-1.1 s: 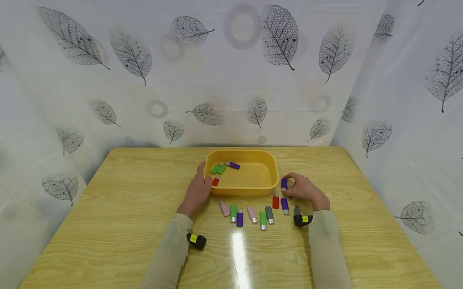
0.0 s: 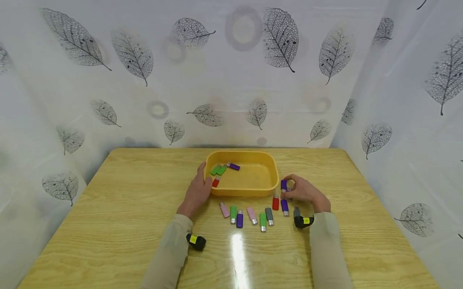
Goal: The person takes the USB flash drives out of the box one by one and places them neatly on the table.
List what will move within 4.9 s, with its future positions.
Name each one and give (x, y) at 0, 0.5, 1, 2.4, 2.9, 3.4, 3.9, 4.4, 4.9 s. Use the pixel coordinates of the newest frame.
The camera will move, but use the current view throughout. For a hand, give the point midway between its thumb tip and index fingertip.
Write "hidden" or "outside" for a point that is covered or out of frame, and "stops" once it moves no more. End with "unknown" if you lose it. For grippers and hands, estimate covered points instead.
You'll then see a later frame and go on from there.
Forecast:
right hand: (283, 188) (287, 179) (280, 171) (245, 181) (246, 184) (243, 181) (243, 181) (244, 181) (250, 167)

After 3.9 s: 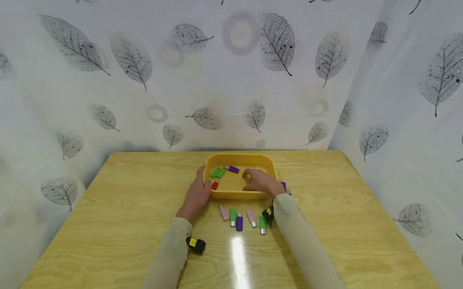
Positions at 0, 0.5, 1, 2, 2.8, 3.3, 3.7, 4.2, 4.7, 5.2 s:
purple USB flash drive: (232, 169) (232, 169) (232, 169) (232, 169) (235, 171) (239, 176) (241, 177) (243, 178) (247, 177) (247, 176)
right hand: (242, 184) (243, 184) (249, 169) (243, 174) (240, 177) (243, 181) (238, 179) (239, 179) (243, 182) (243, 178)

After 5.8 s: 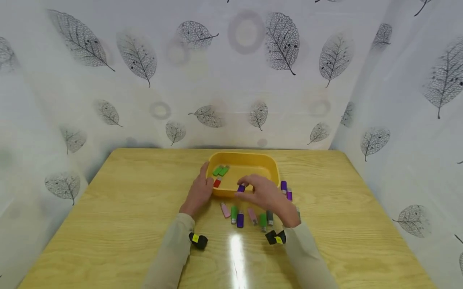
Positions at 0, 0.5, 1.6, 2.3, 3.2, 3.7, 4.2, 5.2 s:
purple USB flash drive: (242, 188) (232, 209) (232, 222) (238, 228) (247, 229) stops
right hand: (235, 192) (228, 215) (228, 230) (235, 235) (243, 235) stops

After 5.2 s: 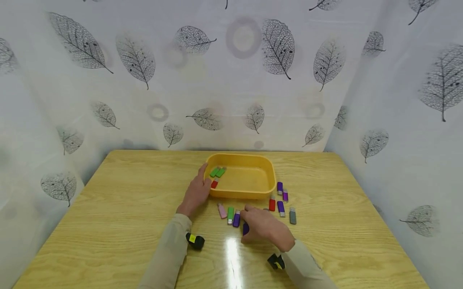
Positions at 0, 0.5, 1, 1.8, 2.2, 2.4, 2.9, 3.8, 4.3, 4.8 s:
right hand: (241, 233) (242, 233) (241, 233) (239, 229) (238, 218) (239, 215) (242, 215) (238, 205) (225, 182) (227, 183)

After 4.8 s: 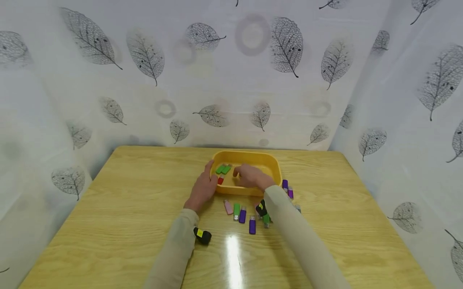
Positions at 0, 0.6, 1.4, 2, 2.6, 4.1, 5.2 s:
green USB flash drive: (226, 169) (226, 169) (226, 169) (226, 169) (228, 169) (242, 194) (238, 221)
left hand: (213, 167) (214, 167) (214, 167) (214, 167) (214, 167) (225, 179) (224, 182)
right hand: (234, 180) (234, 179) (227, 172) (227, 173) (226, 175) (241, 199) (233, 226)

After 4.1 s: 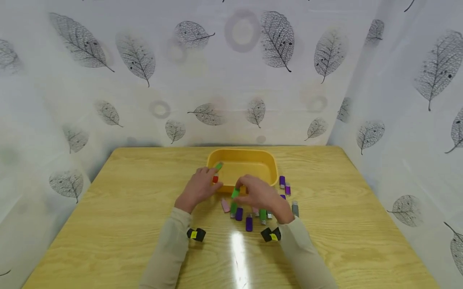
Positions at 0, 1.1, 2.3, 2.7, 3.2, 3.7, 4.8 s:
green USB flash drive: (236, 193) (232, 219) (230, 227) (227, 229) (226, 229) (225, 228) (225, 225)
right hand: (234, 197) (227, 224) (226, 235) (224, 236) (223, 237) (223, 233) (222, 228)

